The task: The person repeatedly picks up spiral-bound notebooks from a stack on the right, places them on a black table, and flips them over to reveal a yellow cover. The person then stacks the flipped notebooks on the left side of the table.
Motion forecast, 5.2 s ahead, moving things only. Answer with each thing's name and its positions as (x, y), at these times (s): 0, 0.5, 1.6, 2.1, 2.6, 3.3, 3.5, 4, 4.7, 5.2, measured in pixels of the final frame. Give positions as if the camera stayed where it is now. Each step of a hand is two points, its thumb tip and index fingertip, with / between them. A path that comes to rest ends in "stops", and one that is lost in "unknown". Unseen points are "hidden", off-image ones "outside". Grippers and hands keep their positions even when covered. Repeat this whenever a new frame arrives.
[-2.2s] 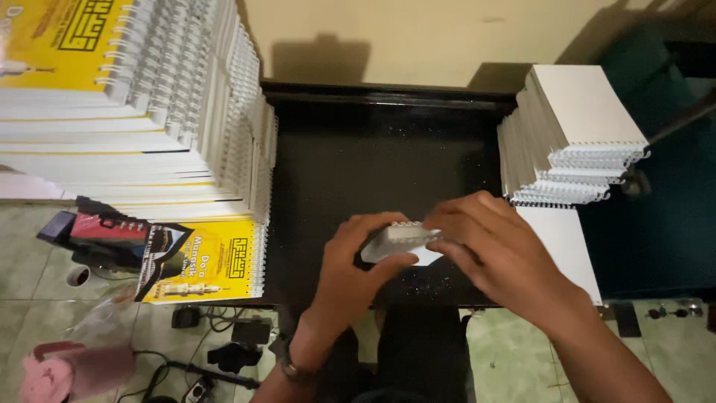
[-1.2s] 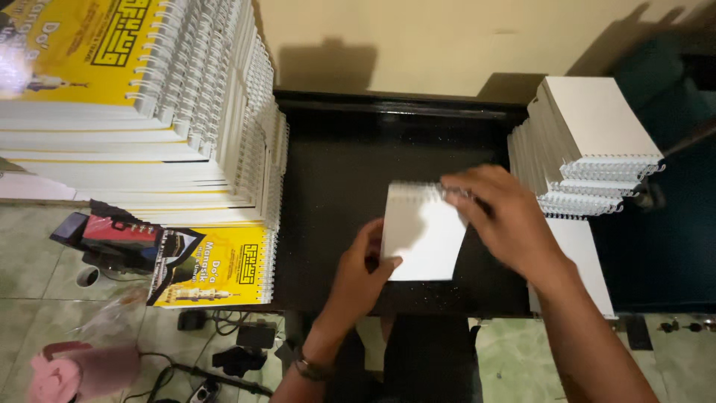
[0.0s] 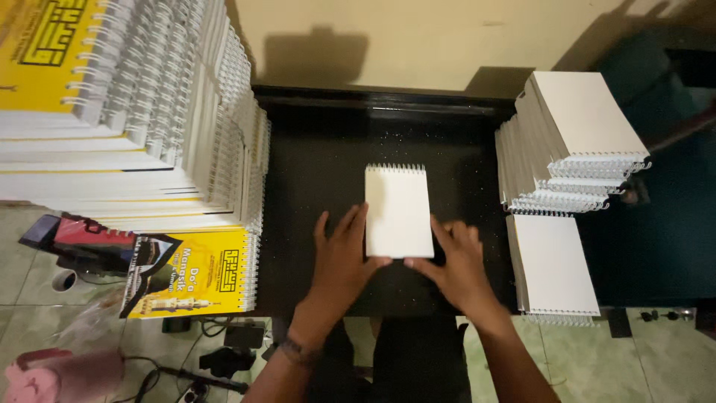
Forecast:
spiral notebook with yellow cover and white pages: (398, 212) (398, 152) (397, 151) (398, 150) (398, 151) (400, 151) (398, 153) (400, 151) (398, 161) (404, 233)
left hand: (394, 263)/(367, 209) (393, 194)/(369, 149) (389, 191)/(367, 153) (389, 193)/(366, 153) (390, 193)/(367, 154) (392, 192)/(368, 156) (390, 196)/(366, 157) (392, 195)/(366, 156) (389, 181)/(362, 162) (379, 206)/(361, 182)
right hand: (409, 269)/(430, 222) (405, 199)/(428, 166) (406, 196)/(425, 162) (407, 196)/(427, 163) (408, 197)/(428, 165) (408, 197)/(428, 165) (407, 201)/(427, 168) (407, 197)/(426, 165) (414, 196)/(429, 179) (439, 228)/(456, 199)

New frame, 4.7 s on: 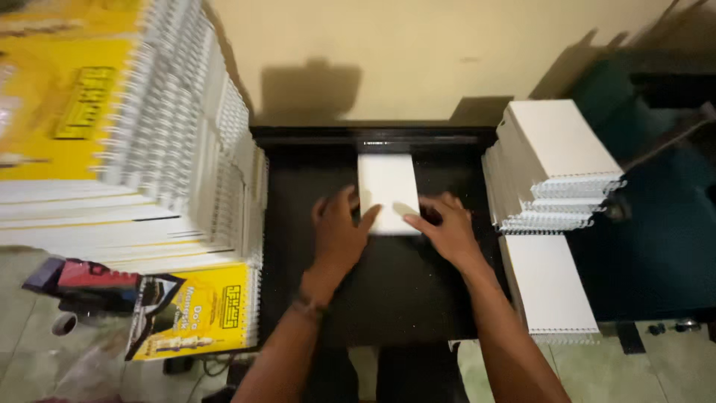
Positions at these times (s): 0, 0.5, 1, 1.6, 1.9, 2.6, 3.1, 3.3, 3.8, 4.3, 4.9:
spiral notebook with yellow cover and white pages: (388, 193) (397, 260) (400, 264) (388, 274) (357, 265) (385, 276) (382, 279) (304, 309) (188, 321) (186, 315) (192, 314)
left hand: (381, 212)/(355, 195) (371, 238)/(354, 215) (408, 327)/(391, 273) (383, 314)/(370, 287) (342, 299)/(328, 268) (349, 296)/(337, 269) (329, 305)/(319, 268) (249, 339)/(221, 308) (120, 340)/(101, 327) (112, 354)/(121, 340) (119, 351)/(128, 342)
right hand: (407, 224)/(420, 207) (430, 254)/(445, 226) (417, 285)/(410, 270) (411, 284)/(436, 242) (508, 250)/(517, 243) (417, 292)/(417, 270) (419, 292)/(412, 272) (364, 322)/(363, 275) (223, 324)/(254, 282) (229, 337)/(254, 286) (238, 335)/(261, 288)

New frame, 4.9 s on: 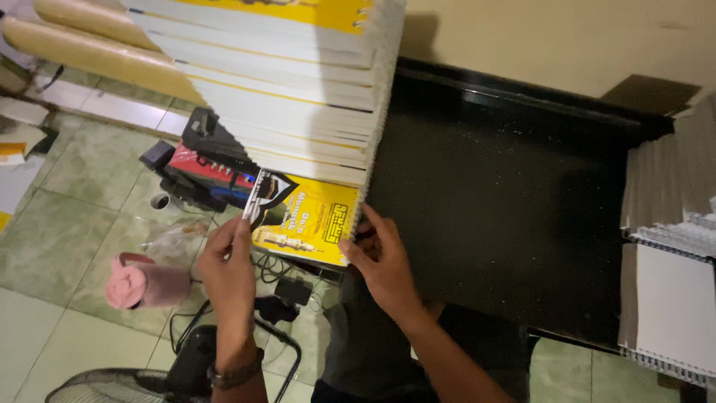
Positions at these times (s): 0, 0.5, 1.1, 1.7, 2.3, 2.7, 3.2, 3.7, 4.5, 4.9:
spiral notebook with yellow cover and white pages: (677, 307) (677, 307) outside (542, 257) (531, 255) (529, 250) (517, 228) (515, 225) (524, 147) (524, 147)
left hand: (242, 229)/(248, 224) (453, 290)/(475, 281) (471, 282)/(481, 266) (559, 283)/(561, 256) (505, 261)/(510, 247) (499, 264)/(501, 245) (479, 243)/(457, 204) (493, 267)/(462, 219) (509, 190)/(493, 142) (511, 189)/(494, 138)
right hand: (344, 250)/(366, 215) (586, 338)/(586, 321) outside (588, 289)/(573, 273) (572, 282)/(559, 249) (571, 267)/(563, 236) (547, 189)/(552, 174) (557, 258)/(576, 234) (515, 199)/(548, 166) (516, 199)/(547, 167)

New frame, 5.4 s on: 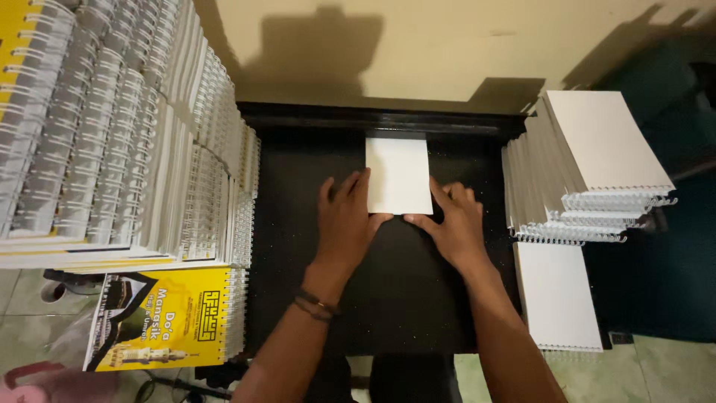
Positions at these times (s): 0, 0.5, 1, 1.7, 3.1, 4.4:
spiral notebook with yellow cover and white pages: (398, 175) (398, 174) (400, 175) (399, 175) (404, 302) (383, 284)
left hand: (392, 220)/(368, 175) (394, 219)/(366, 174) (393, 218)/(366, 175) (393, 219)/(366, 177) (395, 346)/(385, 306) (354, 317)/(305, 259)
right hand: (409, 222)/(429, 182) (409, 223)/(430, 185) (409, 222)/(431, 185) (409, 224)/(431, 186) (429, 326)/(439, 286) (423, 299)/(421, 278)

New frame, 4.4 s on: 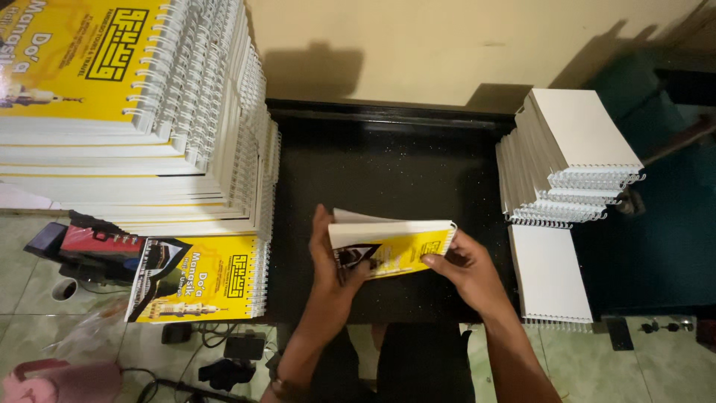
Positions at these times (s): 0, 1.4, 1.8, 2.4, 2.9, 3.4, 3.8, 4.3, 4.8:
spiral notebook with yellow cover and white pages: (392, 245) (233, 292) (188, 284) (194, 278) stops
spiral notebook with white pages: (550, 274) (550, 274) (550, 274) (550, 274) (550, 274) (550, 274) (550, 274) (503, 290) (406, 276)
left hand: (367, 270)/(324, 221) (184, 321)/(184, 293) (137, 297)/(113, 282) (135, 294)/(133, 283) (111, 306)/(121, 285) (370, 318)/(383, 308) (379, 303)/(390, 289) (404, 301)/(413, 281) (413, 289)/(409, 268)
right hand: (426, 265)/(425, 248) (302, 288)/(303, 260) (243, 285)/(258, 260) (247, 292)/(266, 250) (259, 295)/(280, 250) (552, 338)/(562, 331) (560, 343)/(561, 328) (559, 292)/(550, 294) (435, 293)/(420, 252)

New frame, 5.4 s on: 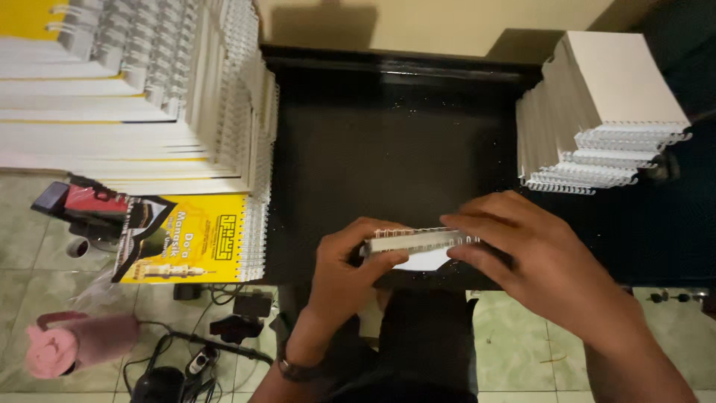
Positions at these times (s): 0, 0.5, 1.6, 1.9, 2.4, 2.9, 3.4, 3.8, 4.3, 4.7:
spiral notebook with white pages: (416, 246) (419, 252) (413, 184) (413, 184) (414, 119) stops
left hand: (406, 258)/(408, 241) (408, 264)/(416, 245) (404, 238)/(377, 198) (403, 250)/(367, 190) (407, 164)/(383, 122) (406, 158)/(383, 118) (404, 164)/(381, 124) (404, 162)/(381, 126) stops
right hand: (458, 261)/(443, 226) (450, 269)/(445, 238) (449, 219)/(449, 209) (418, 251)/(450, 208) (426, 168)/(446, 135) stops

